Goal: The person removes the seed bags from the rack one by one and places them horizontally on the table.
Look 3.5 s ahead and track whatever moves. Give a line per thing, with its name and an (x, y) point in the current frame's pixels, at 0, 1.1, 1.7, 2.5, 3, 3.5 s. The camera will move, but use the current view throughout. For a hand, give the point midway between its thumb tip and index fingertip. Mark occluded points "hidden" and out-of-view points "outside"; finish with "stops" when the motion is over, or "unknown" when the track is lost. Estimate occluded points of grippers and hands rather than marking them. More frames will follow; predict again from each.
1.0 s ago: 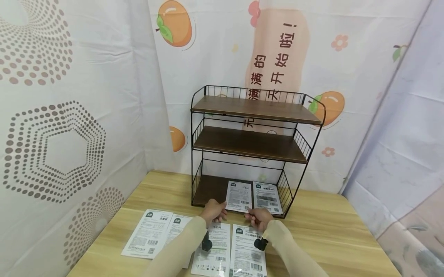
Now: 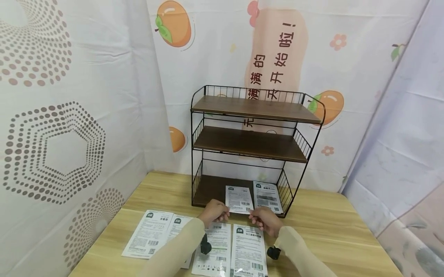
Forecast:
white seed packet with barcode: (239, 199) (240, 200) (243, 203) (246, 207) (249, 212) (255, 218)
left hand: (233, 214) (235, 221) (237, 225) (241, 230) (245, 236) (249, 243)
right hand: (253, 217) (258, 222) (261, 226) (266, 232) (270, 238) (275, 247)

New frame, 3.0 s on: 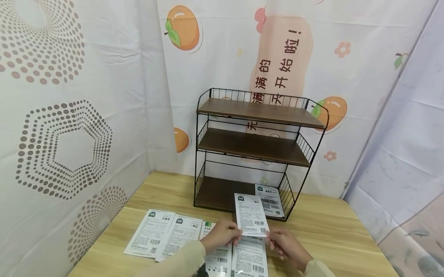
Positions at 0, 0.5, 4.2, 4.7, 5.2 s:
white seed packet with barcode: (251, 214) (256, 221) (286, 255) stops
left hand: (246, 237) (250, 245) outside outside (277, 262)
right hand: (271, 241) (276, 249) unknown

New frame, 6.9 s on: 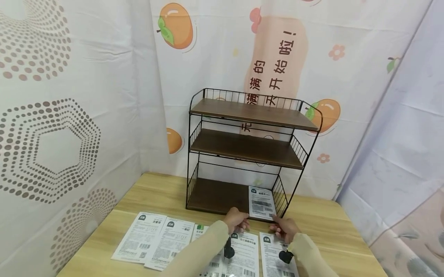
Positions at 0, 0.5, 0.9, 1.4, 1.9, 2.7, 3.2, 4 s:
white seed packet with dark panel: (262, 203) (263, 205) (262, 205) (259, 205) (261, 205) (258, 211) (262, 218) (267, 229)
left hand: (253, 221) (258, 221) (257, 220) (256, 221) (257, 223) (256, 232) (260, 240) (266, 256)
right hand: (278, 221) (276, 224) (275, 225) (273, 224) (276, 225) (276, 233) (281, 241) (289, 254)

